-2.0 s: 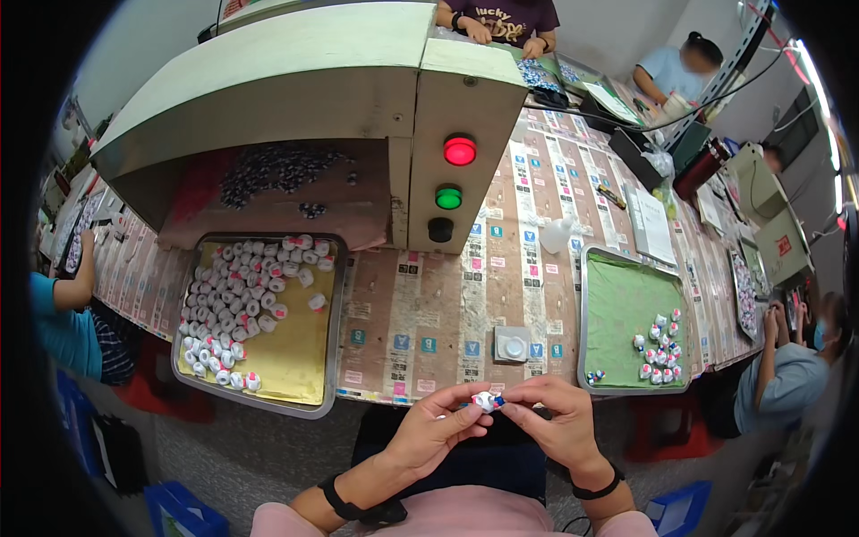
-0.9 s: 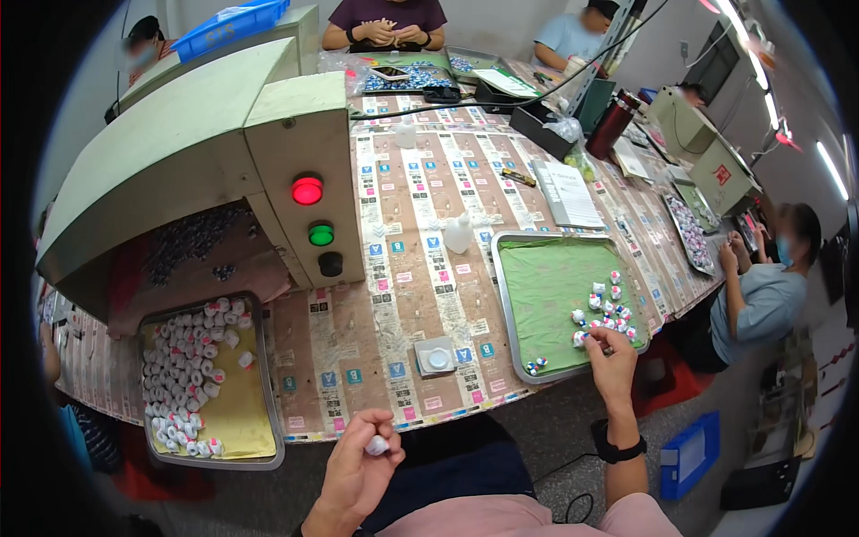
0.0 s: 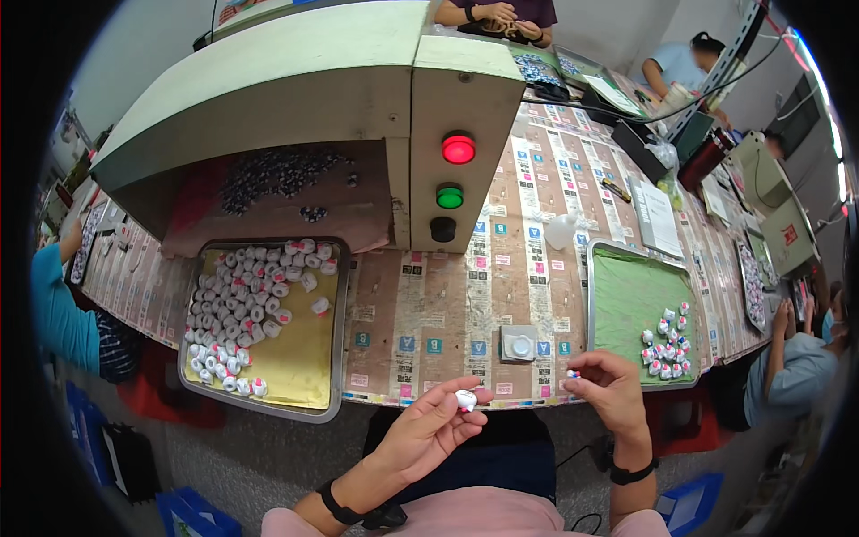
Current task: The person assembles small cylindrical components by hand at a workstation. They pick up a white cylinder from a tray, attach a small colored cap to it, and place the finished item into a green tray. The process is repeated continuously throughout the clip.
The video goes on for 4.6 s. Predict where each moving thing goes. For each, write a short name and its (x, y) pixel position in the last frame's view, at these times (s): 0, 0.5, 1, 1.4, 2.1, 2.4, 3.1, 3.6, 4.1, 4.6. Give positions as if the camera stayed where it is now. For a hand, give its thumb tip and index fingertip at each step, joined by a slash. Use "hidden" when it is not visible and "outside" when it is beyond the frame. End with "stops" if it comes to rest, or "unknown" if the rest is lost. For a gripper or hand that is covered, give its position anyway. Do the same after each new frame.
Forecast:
white and pink cylinder: (466, 400) (463, 402) (466, 405) (476, 400) (480, 412) (517, 395) (677, 340) hidden hidden hidden
small blue cap: (572, 375) (540, 349) (525, 347) (510, 384) (493, 411) (528, 398) hidden hidden hidden hidden
left hand: (447, 393)/(472, 378) (451, 401)/(472, 381) (460, 412)/(473, 388) (467, 407)/(478, 385) (479, 423)/(478, 400) (488, 430)/(485, 383) (276, 372)/(259, 336) (276, 250)/(272, 204) (294, 196)/(280, 167) (285, 200)/(271, 178)
right hand: (568, 383)/(568, 368) (544, 356)/(542, 343) (535, 346)/(532, 339) (517, 392)/(518, 378) (497, 421)/(497, 407) (537, 406)/(536, 390) (669, 332)/(674, 328) (555, 412)/(557, 404) (546, 430)/(547, 421) (551, 423)/(552, 413)

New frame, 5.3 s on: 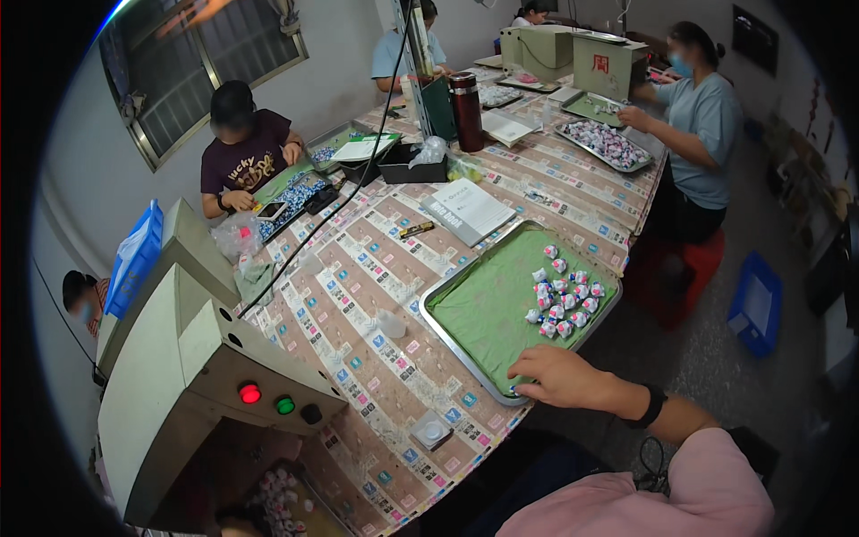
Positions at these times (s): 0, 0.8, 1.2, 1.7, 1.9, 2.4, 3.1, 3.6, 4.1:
handful of small blue caps: hidden hidden (323, 528) (463, 421) (481, 373) (521, 342) (539, 315) (530, 315) (523, 319)
left hand: (233, 474)/(223, 472) (239, 515)/(252, 519) (295, 512)/(310, 504) (446, 394)/(453, 389) (474, 348)/(475, 344) (527, 341)/(516, 330) (541, 322)/(531, 301) (525, 320)/(518, 292) (434, 485)/(426, 468)
right hand: (523, 389)/(515, 377) (537, 315)/(533, 305) (552, 310)/(545, 298) (513, 389)/(506, 381) (530, 370)/(523, 361) (558, 367)/(550, 359) (567, 334)/(562, 321) (550, 318)/(544, 303) (547, 309)/(536, 302)

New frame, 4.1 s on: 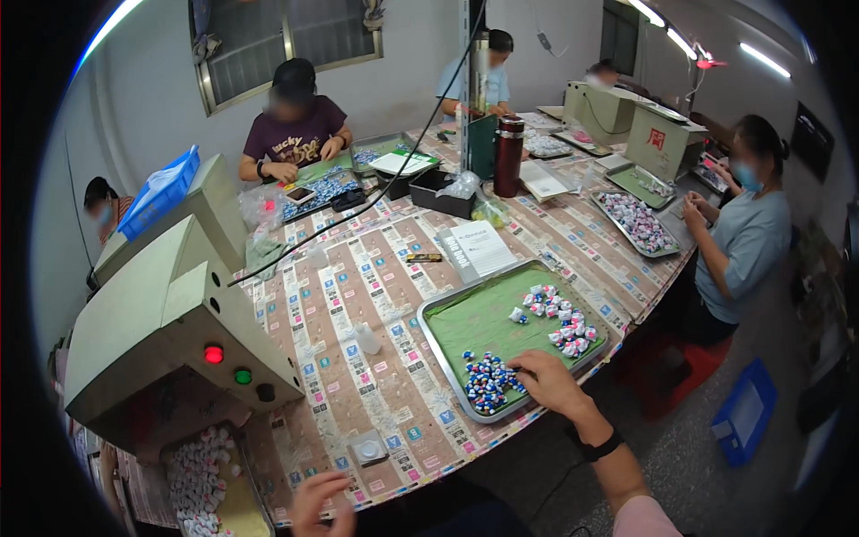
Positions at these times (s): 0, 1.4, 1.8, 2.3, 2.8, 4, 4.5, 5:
white and pink cylinder: hidden (290, 511) (358, 501) (356, 499) (356, 495) (363, 505) (560, 350) (559, 334)
small blue cap: hidden (422, 453) (387, 449) (374, 452) (371, 453) (369, 505) hidden hidden
left hand: (343, 504)/(341, 486) (296, 514)/(292, 501) (350, 504)/(357, 486) (351, 506)/(354, 486) (352, 501)/(352, 484) (369, 512)/(361, 495) (256, 525)/(244, 507) (223, 485)/(216, 469)
right hand: (517, 376)/(509, 366) (430, 457)/(423, 444) (396, 454)/(389, 447) (383, 452)/(376, 445) (378, 451)/(370, 445) (381, 510)/(373, 501) (567, 350)/(569, 342) (566, 346)/(564, 339)

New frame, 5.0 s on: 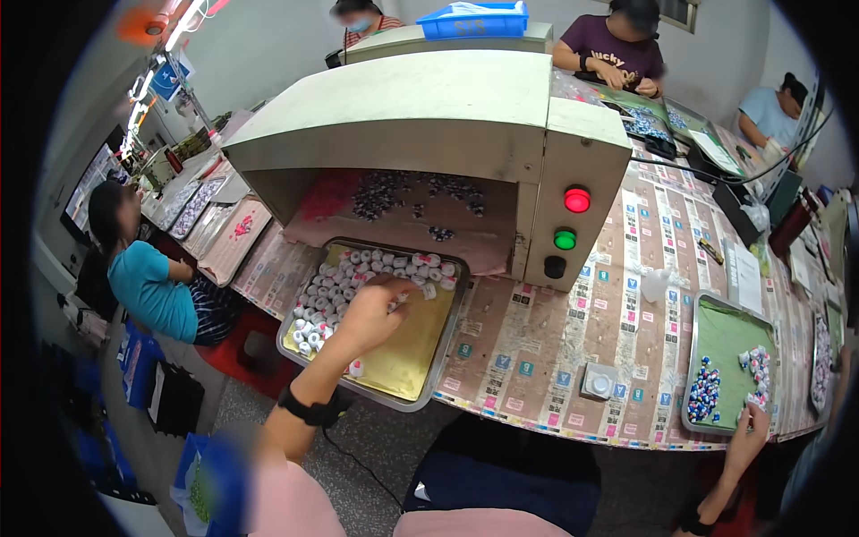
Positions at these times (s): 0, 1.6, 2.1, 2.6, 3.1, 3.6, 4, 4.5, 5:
white and pink cylinder: hidden (513, 411) (557, 415) (552, 423) (549, 424) (565, 420) (568, 426) (563, 429) (748, 384)
small blue cap: hidden (700, 400) (629, 393) (613, 388) (601, 385) (581, 423) (579, 426) (575, 433) hidden
white and pink cylinder: hidden (501, 422) (509, 423) (517, 424) (523, 425) (535, 425) (537, 428) (530, 430) (533, 434)
left hand: (409, 309)/(414, 290) (504, 399)/(520, 393) (546, 408)/(565, 398) (539, 421)/(555, 409) (542, 423)/(557, 414) (556, 422)/(566, 408) (559, 428)/(567, 415) (556, 434)/(559, 420) (535, 436)/(545, 420)
right hand: (747, 415)/(750, 408) (699, 403)/(699, 394) (631, 400)/(634, 387) (618, 394)/(618, 383) (610, 388)/(609, 379) (588, 433)/(592, 418) (583, 436)/(587, 421) (582, 440)/(582, 429) (748, 388)/(752, 385)

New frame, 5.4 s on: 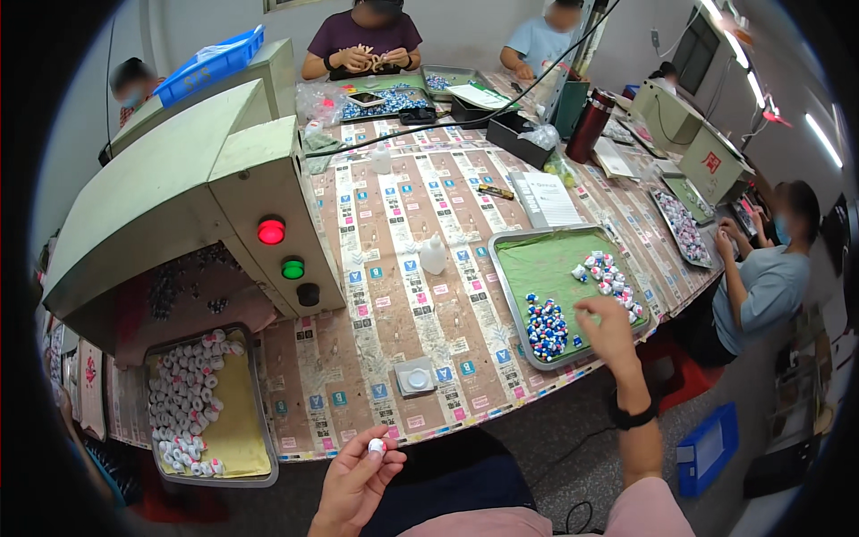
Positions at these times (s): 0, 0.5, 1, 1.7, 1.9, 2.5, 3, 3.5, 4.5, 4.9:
white and pink cylinder: (377, 447) (378, 444) (394, 432) (397, 432) (401, 430) (413, 440) (468, 369) hidden hidden hidden
small blue cap: hidden (571, 330) (464, 374) (426, 376) (421, 395) (422, 435) (481, 362) hidden hidden hidden
left hand: (377, 451)/(381, 433) (373, 451)/(376, 428) (385, 437)/(395, 417) (388, 438)/(398, 418) (391, 437)/(398, 416) (414, 448)/(414, 430) (398, 456)/(378, 403) (231, 390)/(214, 360) (243, 403)/(243, 385) (242, 405)/(236, 393)
right hand: (582, 318)/(583, 307) (577, 333)/(573, 327) (470, 381)/(461, 368) (434, 378)/(428, 369) (434, 401)/(428, 391) (432, 439)/(425, 428) (490, 367)/(488, 360) (613, 288)/(614, 284) (557, 337)/(555, 327) (543, 339)/(538, 328)

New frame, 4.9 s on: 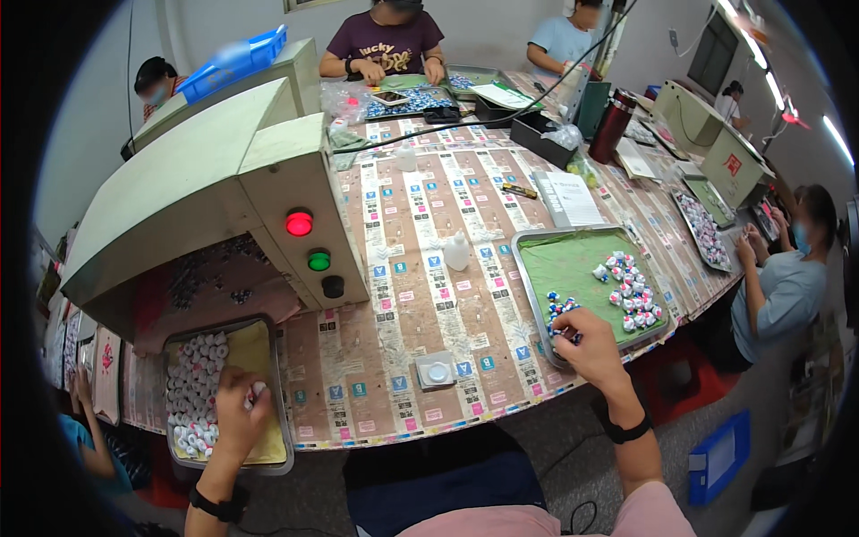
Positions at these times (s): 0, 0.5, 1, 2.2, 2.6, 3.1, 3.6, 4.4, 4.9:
white and pink cylinder: (256, 391) (275, 400) (407, 414) (423, 422) (427, 427) (602, 293) hidden hidden hidden
small blue cap: (572, 337) (514, 363) (472, 364) (431, 420) (438, 426) (610, 291) hidden hidden hidden
white and pink cylinder: hidden (271, 430) (392, 442) (404, 433) (405, 439) (390, 439) (386, 437) (391, 441) (405, 429)
small blue cap: hidden hidden hidden hidden hidden hidden hidden (558, 320) (484, 383)
left hand: (260, 393)/(256, 381) (257, 397)/(279, 391) (395, 419)/(407, 399) (417, 431)/(422, 410) (428, 435)/(430, 413) (389, 433)/(398, 423) (373, 433)/(384, 422) (379, 442)/(389, 426) (396, 435)/(405, 413)
right hand: (562, 338)/(558, 326) (522, 368)/(514, 354) (478, 370)/(473, 356) (444, 424)/(433, 409) (446, 431)/(439, 419) (603, 295)/(606, 290) (573, 331)/(571, 324) (561, 325)/(560, 315) (489, 390)/(482, 378)

